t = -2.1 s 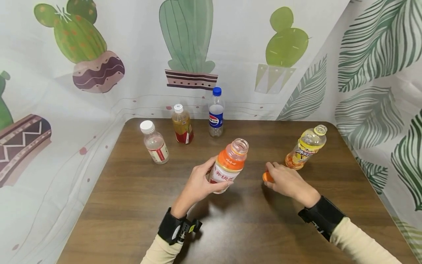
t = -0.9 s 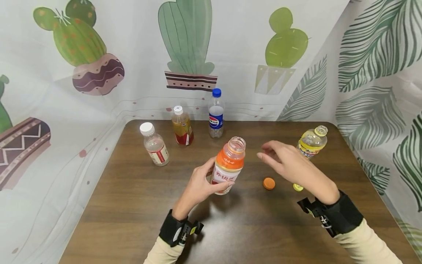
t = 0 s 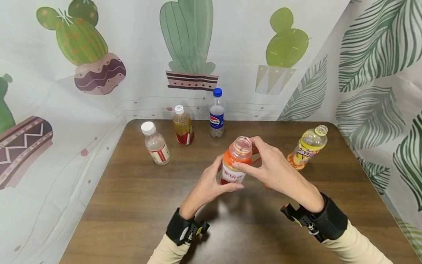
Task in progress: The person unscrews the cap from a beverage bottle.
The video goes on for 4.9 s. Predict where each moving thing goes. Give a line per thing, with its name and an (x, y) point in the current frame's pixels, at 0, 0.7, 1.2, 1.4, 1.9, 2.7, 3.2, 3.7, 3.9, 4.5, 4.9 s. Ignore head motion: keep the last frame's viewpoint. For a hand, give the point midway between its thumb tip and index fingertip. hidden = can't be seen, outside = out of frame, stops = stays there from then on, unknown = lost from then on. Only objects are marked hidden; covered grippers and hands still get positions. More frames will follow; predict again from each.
orange and white labeled bottle: (235, 164) (263, 143) (270, 143) (270, 144) (273, 141) stops
Pepsi bottle: (217, 115) (217, 115) (217, 115) (217, 115) (217, 115) (217, 115) (216, 114) (218, 116) (220, 129) (222, 169) (222, 172)
blue bottle cap: (218, 92) (218, 92) (218, 92) (218, 92) (218, 92) (218, 92) (217, 92) (221, 91) (222, 102) (223, 144) (231, 148)
left hand: (233, 168) (226, 165) (224, 166) (223, 165) (222, 165) (209, 165) (206, 164) (202, 159) (203, 156) (220, 167) (222, 170)
right hand: (237, 156) (268, 135) (274, 136) (274, 137) (278, 133) (222, 101) (213, 101) (215, 103) (217, 117) (219, 156) (228, 148)

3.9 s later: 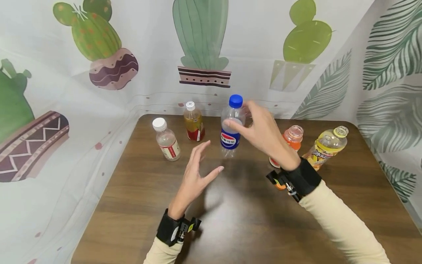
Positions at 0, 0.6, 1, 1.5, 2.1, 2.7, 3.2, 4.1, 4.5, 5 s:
Pepsi bottle: (231, 129) (233, 169) (233, 172) (232, 173) (234, 182) (234, 182) (232, 176) (233, 179) stops
blue bottle cap: (235, 101) (235, 144) (244, 150) (245, 151) (244, 156) (245, 157) (246, 154) (244, 152) (242, 155) (244, 157)
left hand: (213, 155) (231, 167) (233, 170) (233, 170) (236, 177) (235, 176) (233, 172) (235, 173) stops
right hand: (229, 116) (230, 156) (240, 149) (239, 151) (235, 158) (236, 156) (242, 154) (238, 154) (235, 158) (236, 157)

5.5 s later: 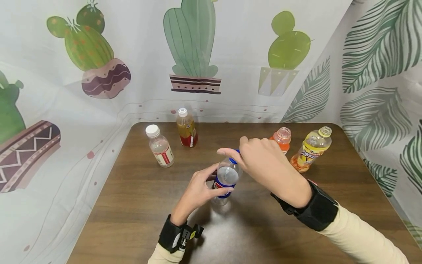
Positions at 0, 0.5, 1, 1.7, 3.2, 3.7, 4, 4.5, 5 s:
right hand: (232, 156) (232, 156) (228, 158) (231, 160) (227, 163) (225, 157) (234, 161) stops

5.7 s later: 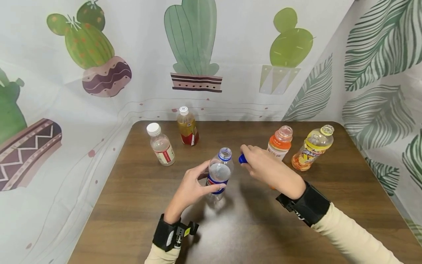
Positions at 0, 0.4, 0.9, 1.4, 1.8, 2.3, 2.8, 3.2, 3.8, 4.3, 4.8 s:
Pepsi bottle: (218, 178) (217, 175) (218, 173) (216, 171) (216, 168) (221, 166) (223, 164) (234, 141) (244, 139) (245, 139) (242, 134)
blue bottle cap: (243, 158) (241, 173) (241, 176) stops
left hand: (219, 173) (218, 172) (217, 171) (215, 169) (215, 166) (219, 165) (219, 163) (215, 162) (213, 165) stops
right hand: (239, 161) (238, 173) (236, 177) (236, 167) (228, 147) (217, 157) (218, 153) (233, 133) (243, 129) (244, 129) (246, 125)

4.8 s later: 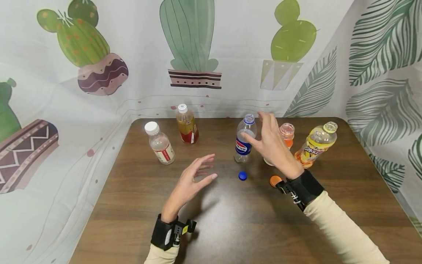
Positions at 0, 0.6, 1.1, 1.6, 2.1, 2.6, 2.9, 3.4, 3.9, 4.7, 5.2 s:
gold and red labeled tea bottle: (187, 125) (187, 125) (187, 125) (185, 123) (185, 124) (189, 134) (204, 147) (215, 172) (215, 171) (210, 168) (215, 178)
white tea bottle cap: (182, 108) (182, 108) (182, 108) (182, 107) (184, 106) (189, 115) (206, 128) (217, 153) (218, 151) (216, 151) (216, 158)
left hand: (212, 165) (197, 161) (183, 156) (180, 158) (175, 159) (176, 160) (189, 162) (213, 170) (215, 172) (213, 168) (216, 177)
right hand: (247, 123) (204, 109) (186, 117) (182, 117) (184, 117) (191, 125) (206, 140) (214, 165) (219, 159) (219, 151) (219, 160)

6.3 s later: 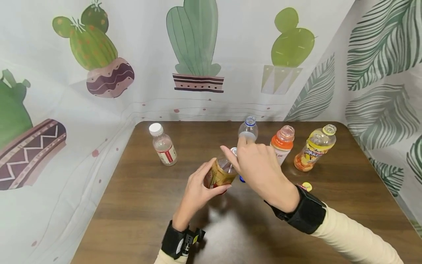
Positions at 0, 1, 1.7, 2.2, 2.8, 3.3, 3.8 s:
white tea bottle cap: (234, 152) (228, 154) (229, 158) (228, 150) (227, 150) (224, 152) (227, 156)
right hand: (231, 151) (223, 155) (224, 160) (224, 151) (224, 152) (221, 156) (221, 160)

